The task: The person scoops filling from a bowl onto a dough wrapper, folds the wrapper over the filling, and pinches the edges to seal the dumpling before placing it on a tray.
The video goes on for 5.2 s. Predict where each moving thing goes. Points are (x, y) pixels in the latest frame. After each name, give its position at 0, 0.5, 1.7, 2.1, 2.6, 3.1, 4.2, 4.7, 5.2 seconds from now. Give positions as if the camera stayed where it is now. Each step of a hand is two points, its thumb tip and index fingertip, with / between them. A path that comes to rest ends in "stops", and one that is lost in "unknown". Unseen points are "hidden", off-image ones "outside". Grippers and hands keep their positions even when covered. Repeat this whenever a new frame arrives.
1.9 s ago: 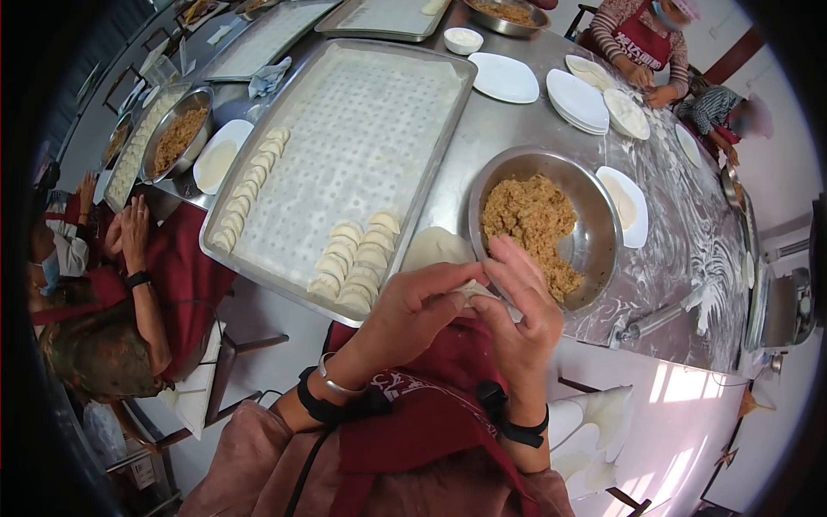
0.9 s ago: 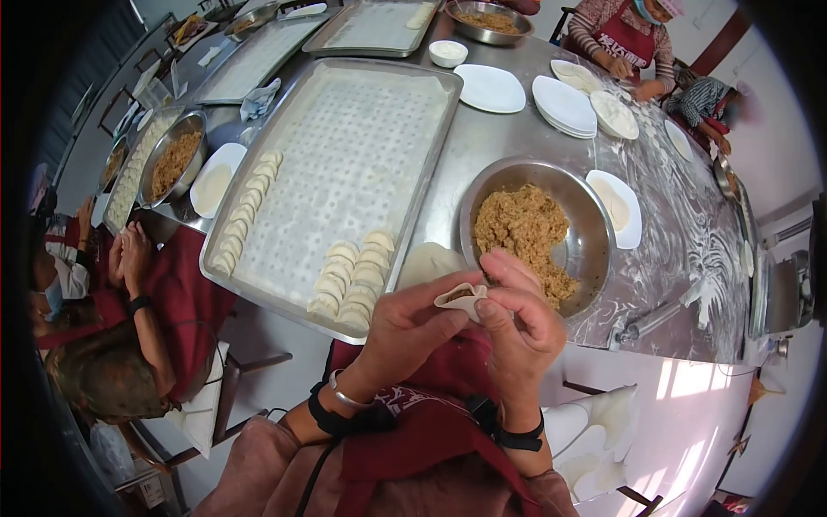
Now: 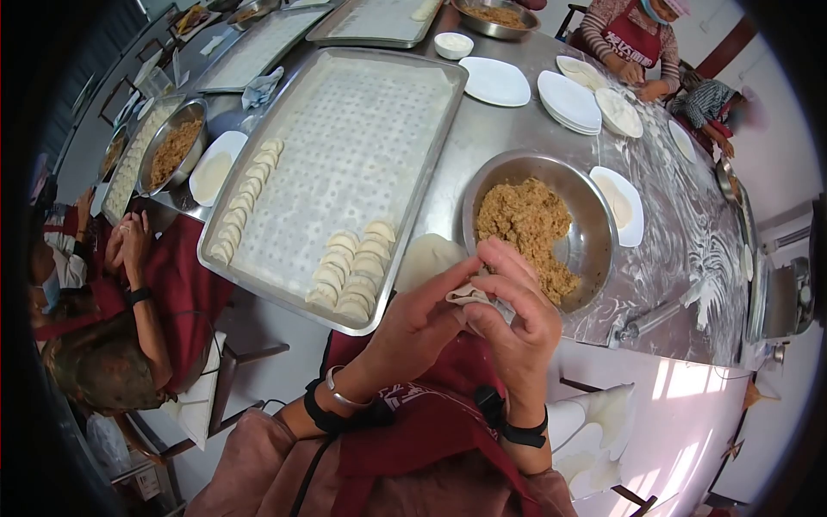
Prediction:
crescent dumpling: (478, 302) (478, 308) (478, 314) (483, 323) (482, 307) (473, 302) (468, 295) (465, 306) (480, 341)
left hand: (464, 311)/(477, 259) (465, 316)/(475, 255) (470, 318)/(478, 259) (474, 329)/(488, 288) (479, 322)/(489, 281) (477, 315)/(482, 277) (460, 293)/(484, 268) (458, 290)/(484, 279) (464, 309)/(493, 306)
right hand: (466, 308)/(475, 278) (463, 308)/(472, 284) (474, 301)/(486, 292) (459, 324)/(467, 290) (455, 318)/(465, 292) (468, 298)/(474, 265) (483, 294)/(486, 276) (484, 302)/(488, 287) (498, 336)/(490, 330)

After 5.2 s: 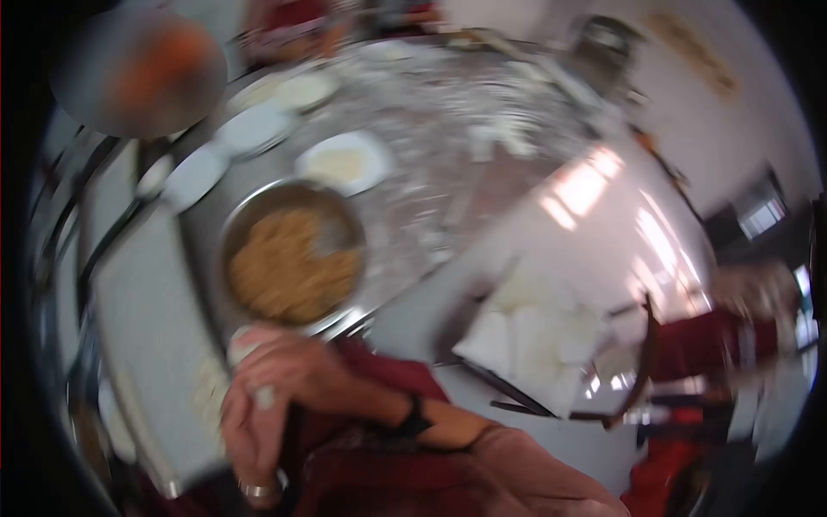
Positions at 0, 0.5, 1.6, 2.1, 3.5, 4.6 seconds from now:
crescent dumpling: (264, 394) (275, 426) (289, 398) (256, 405) (212, 402) (171, 407)
left hand: (236, 385)/(249, 365) (238, 406)/(270, 392) (286, 400)/(278, 371) (253, 405)/(252, 383) (199, 414)/(212, 384) (172, 407)/(166, 389)
right hand: (264, 382)/(261, 383) (282, 424)/(273, 415) (279, 396)/(269, 388) (247, 402)/(238, 395) (208, 400)/(190, 388) (245, 392)/(229, 379)

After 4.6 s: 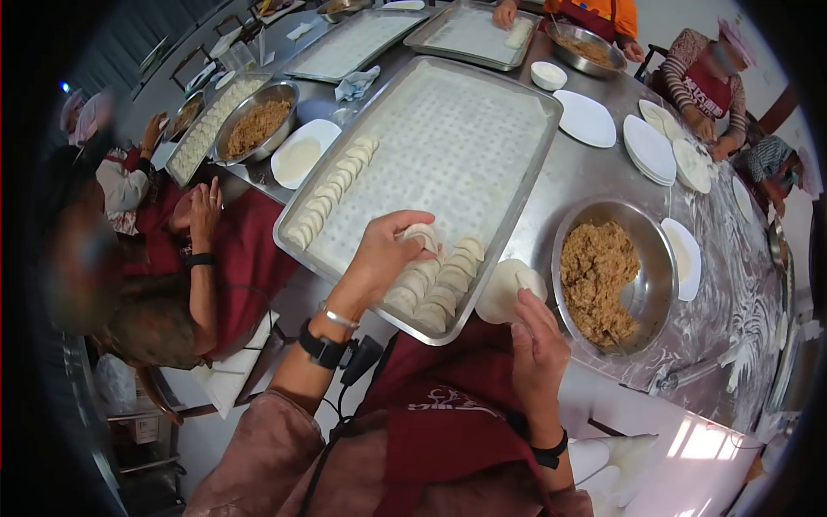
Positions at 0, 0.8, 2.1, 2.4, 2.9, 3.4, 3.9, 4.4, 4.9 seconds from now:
crescent dumpling: (420, 238) (444, 235) stops
round dough wrapper: (509, 290) (509, 290) (509, 290) (510, 294) (505, 297) (504, 334) (534, 338) (553, 342) (544, 338)
flat metal filling spatula: hidden hidden hidden hidden hidden hidden (622, 358) (651, 334) (651, 283)
left hand: (424, 241)/(433, 222) (446, 234)/(454, 225) (492, 306)/(504, 292) (494, 314)/(507, 297) (491, 311)/(504, 278) (505, 328)/(513, 314) (554, 326)/(570, 314) (576, 326)/(586, 318) (567, 327)/(578, 318)
right hand: (516, 326)/(519, 305) (539, 345)/(539, 331) (517, 312)/(527, 302) (523, 310)/(530, 305) (523, 309)/(526, 305) (562, 335)/(567, 328) (619, 361)/(631, 345) (668, 333)/(667, 328) (665, 296)/(663, 291)

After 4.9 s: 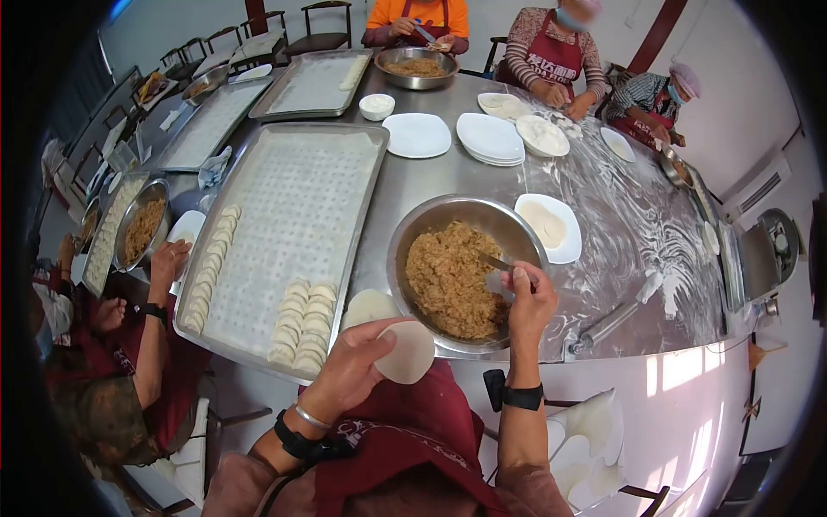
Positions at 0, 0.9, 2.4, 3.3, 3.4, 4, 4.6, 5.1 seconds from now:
round dough wrapper: (403, 350) (400, 297) (394, 328) (395, 326) (391, 323) (398, 326) (402, 333) (390, 321)
flat metal filling spatula: (500, 264) (474, 281) (439, 325) (454, 331) (466, 326) (485, 341) hidden hidden
left hand: (396, 336)/(413, 323) (378, 284)/(403, 274) (390, 325)/(405, 305) (362, 300)/(395, 299) (359, 299)/(392, 294) (362, 301)/(398, 300) (395, 337)/(406, 317) (380, 331)/(384, 303)
right hand: (520, 270)/(517, 265) (516, 289)/(506, 284) (492, 317)/(478, 316) (497, 330)/(486, 324) (510, 329)/(501, 322) (496, 341)/(497, 335) (411, 352)/(411, 341) (400, 326)/(404, 304)

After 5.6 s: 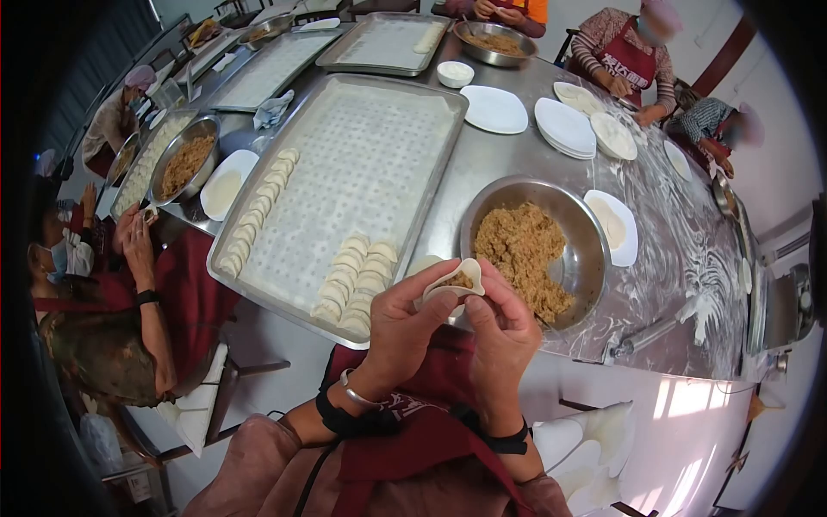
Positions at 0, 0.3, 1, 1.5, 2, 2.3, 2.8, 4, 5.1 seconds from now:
round dough wrapper: (456, 283) (458, 287) (458, 296) (462, 307) (449, 320) (452, 321) (461, 293) (466, 317) (461, 327)
left hand: (450, 294)/(453, 264) (459, 304)/(462, 271) (461, 304)/(463, 270) (458, 317)/(468, 282) (450, 331)/(471, 293) (450, 333)/(465, 277) (457, 308)/(464, 272) (471, 329)/(479, 285) (457, 331)/(470, 282)
right hand: (471, 298)/(477, 276) (473, 297)/(478, 282) (470, 304)/(479, 291) (467, 316)/(479, 286) (457, 325)/(462, 310) (460, 324)/(464, 301) (469, 304)/(478, 292) (460, 322)/(466, 301) (457, 315)/(465, 309)

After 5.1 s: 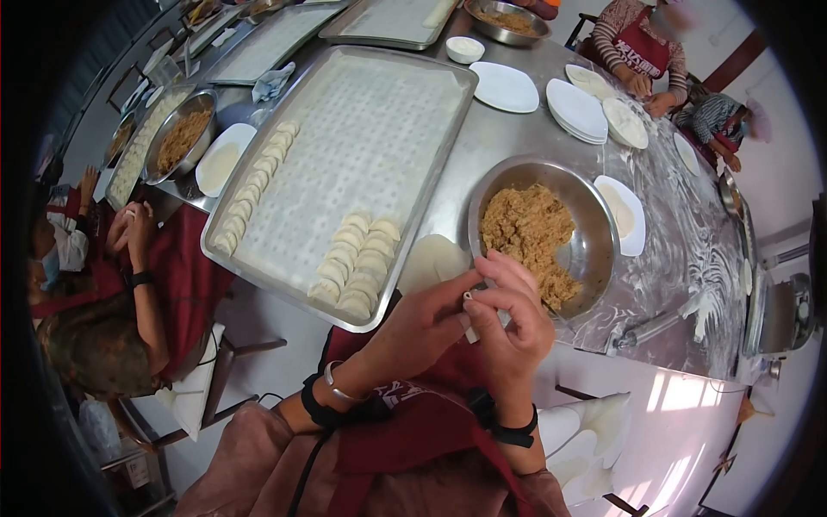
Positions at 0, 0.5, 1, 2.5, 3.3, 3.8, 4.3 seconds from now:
round dough wrapper: (470, 314) hidden hidden (413, 339) (424, 327) (415, 335) (408, 354)
left hand: (466, 317)/(481, 265) (443, 306)/(448, 282) (340, 300)/(343, 280) (420, 354)/(427, 309) (437, 342)/(440, 298) (408, 326)/(436, 316) (416, 349)/(436, 344)
right hand: (467, 301)/(476, 295) (431, 295)/(424, 267) (309, 300)/(299, 286) (410, 350)/(415, 300) (441, 319)/(441, 307) (437, 322)/(432, 304) (415, 347)/(412, 334)

